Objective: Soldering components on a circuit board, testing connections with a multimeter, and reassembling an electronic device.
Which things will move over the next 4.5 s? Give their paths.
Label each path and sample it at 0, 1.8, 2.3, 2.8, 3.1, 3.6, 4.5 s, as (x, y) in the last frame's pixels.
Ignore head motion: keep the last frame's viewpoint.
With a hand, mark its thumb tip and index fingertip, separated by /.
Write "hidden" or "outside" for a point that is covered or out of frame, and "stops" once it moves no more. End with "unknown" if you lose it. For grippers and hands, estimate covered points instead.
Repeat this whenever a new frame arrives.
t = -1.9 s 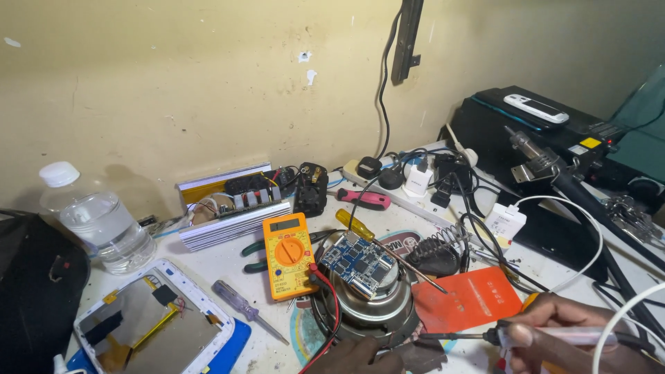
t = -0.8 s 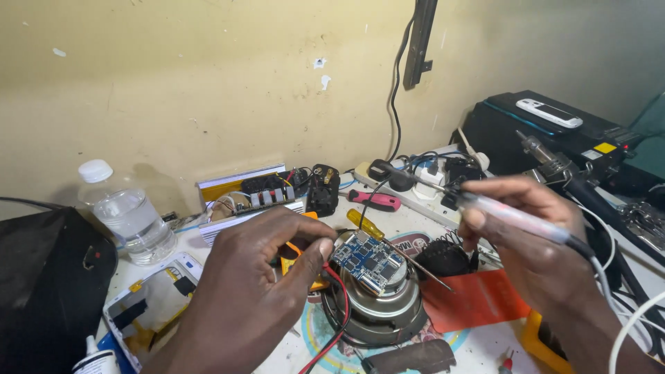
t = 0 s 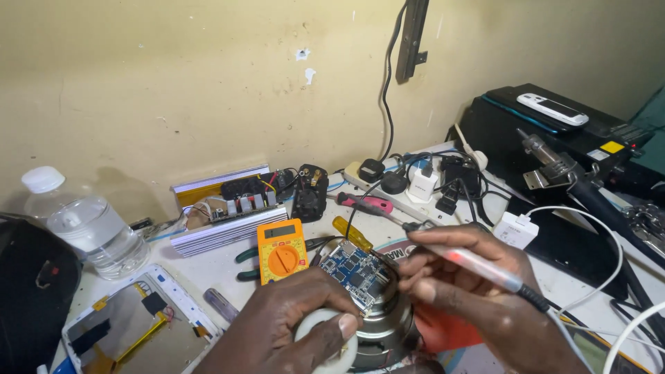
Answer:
soldering iron with translucent handle: (445, 247) (474, 228) (468, 231) (426, 256) (414, 266) (447, 247) (464, 257)
blue circuit board: (354, 273) (354, 273) (354, 273) (362, 257) (363, 273) (369, 272) (376, 253)
white spool of solder wire: (324, 343) hidden hidden (324, 331) (315, 301) (311, 295) (341, 323)
right hand: (421, 285)/(412, 238) (483, 229)/(458, 222) (474, 237)/(453, 226) (387, 284)/(390, 249) (373, 297)/(380, 264) (397, 292)/(420, 240) (394, 287)/(442, 247)

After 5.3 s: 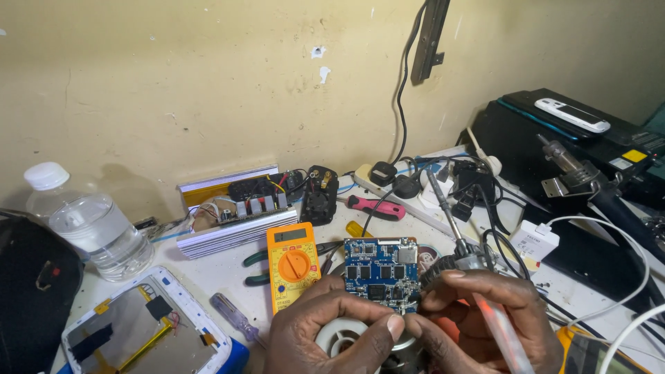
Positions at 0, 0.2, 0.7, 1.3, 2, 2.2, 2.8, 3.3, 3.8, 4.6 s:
soldering iron with translucent handle: (478, 286) (494, 276) (505, 256) (483, 262) (435, 276) (434, 272) (496, 298) (508, 310) (496, 308) (463, 288)
blue circuit board: (381, 274) (384, 281) (403, 278) (394, 269) (366, 284) (369, 290) (370, 295) (374, 295) (376, 295) (372, 280)
white spool of solder wire: (343, 344) (339, 343) (345, 353) (340, 347) (342, 354) (333, 353) (327, 341) (334, 341) (331, 340) (327, 318)
left hand: (392, 314)/(387, 320) (389, 320)/(386, 328) (398, 336)/(396, 330) (385, 316)/(377, 320) (387, 308)/(379, 312) (388, 315)/(383, 320) (367, 326)/(366, 328) (371, 326)/(367, 331) (370, 331)/(367, 331) (366, 309)/(365, 313)
right hand: (418, 322)/(458, 275) (431, 314)/(469, 269) (443, 290)/(483, 240) (427, 295)/(462, 248) (436, 274)/(438, 235) (438, 273)/(431, 231) (488, 294)/(471, 281) (495, 304)/(485, 293) (488, 313)/(482, 290) (449, 285)/(447, 263)

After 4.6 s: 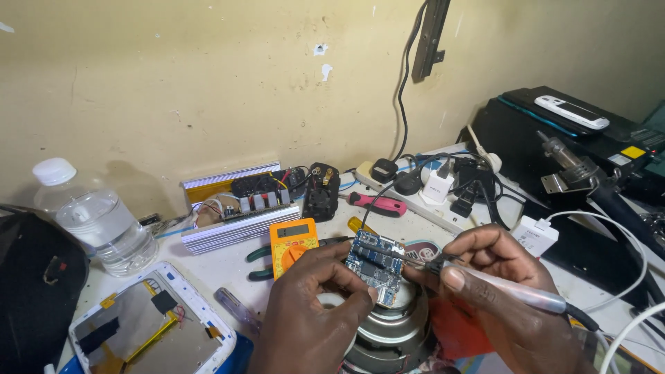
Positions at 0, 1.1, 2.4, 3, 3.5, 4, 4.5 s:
soldering iron with translucent handle: (462, 274) (500, 259) (511, 224) (448, 252) (439, 253) (531, 218) (497, 239)
blue circuit board: (374, 267) (376, 286) (380, 301) (380, 296) (374, 295) (375, 289) (374, 286)
white spool of solder wire: (330, 303) (340, 293) hidden hidden hidden hidden hidden
left hand: (369, 295)/(367, 299) (369, 293)/(376, 298) (379, 279)/(382, 289) (387, 275)/(386, 280) (365, 263)/(382, 273) stops
right hand: (449, 271)/(447, 251) (494, 246)/(484, 238) (526, 229)/(507, 208) (415, 306)/(436, 245) (414, 288)/(424, 243) (568, 208)/(529, 210) (528, 222)/(510, 232)

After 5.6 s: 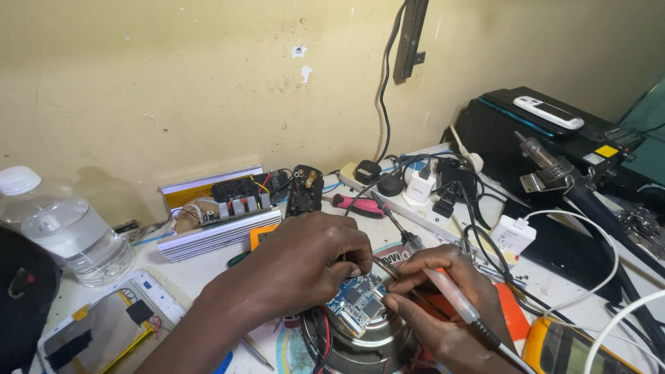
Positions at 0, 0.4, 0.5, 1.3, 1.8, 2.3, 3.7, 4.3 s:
soldering iron with translucent handle: (425, 262) (436, 250) (445, 241) (422, 257) (421, 258) (492, 239) (475, 269) (478, 271)
left hand: (350, 268)/(359, 275) (344, 267)/(360, 274) (345, 268)/(360, 275) (350, 274)/(364, 282) (366, 273)/(370, 281) (361, 275)/(367, 282) stops
right hand: (386, 297)/(403, 270) (426, 262)/(414, 242) (429, 264)/(431, 236) (380, 310)/(410, 257) (384, 310)/(406, 255) (507, 229)/(485, 227) (477, 262)/(464, 257) (478, 264)/(464, 264)

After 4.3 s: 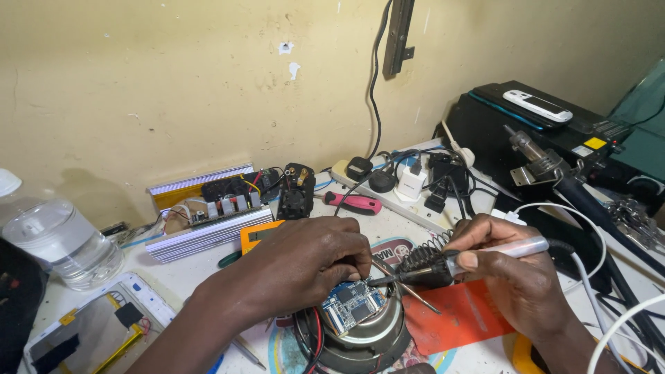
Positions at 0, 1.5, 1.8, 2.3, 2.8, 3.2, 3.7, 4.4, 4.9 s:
soldering iron with translucent handle: (467, 263) (465, 262) (459, 251) (458, 252) (521, 224) (531, 225) (549, 227) (417, 268) (402, 266)
left hand: (350, 269)/(357, 277) (348, 269)/(358, 275) (349, 269)/(357, 274) (346, 270)/(356, 275) (346, 269)/(358, 273) (350, 267)/(359, 269) (354, 269)/(368, 266) (343, 259)/(348, 266) (309, 234)/(312, 228)
right hand: (466, 256)/(454, 257) (464, 254)/(451, 254) (464, 251)/(446, 250) (463, 252)/(443, 252) (538, 221)/(524, 214) (539, 220)/(523, 205) (562, 208)/(546, 210) (343, 327)/(400, 253) (362, 321)/(374, 258)

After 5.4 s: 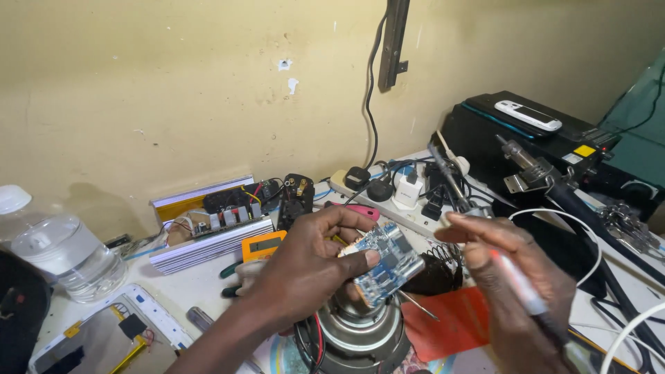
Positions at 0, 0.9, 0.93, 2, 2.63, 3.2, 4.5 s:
soldering iron with translucent handle: (488, 244) (480, 267) (480, 267) (472, 267) (546, 227) (551, 227) (510, 239)
blue circuit board: (382, 263) (387, 230) (387, 230) (387, 230) (387, 231) (387, 232) (411, 253)
left hand: (380, 258)/(374, 231) (374, 244)/(369, 229) (375, 244)/(369, 229) (374, 244)/(369, 229) (372, 233)/(364, 231) (359, 229)/(363, 237) (389, 253)/(407, 242)
right hand: (460, 258)/(459, 213) (472, 270)/(470, 257) (471, 269)/(469, 258) (461, 270)/(461, 255) (538, 230)/(539, 217) (541, 202)/(554, 232) (434, 265)/(439, 211)

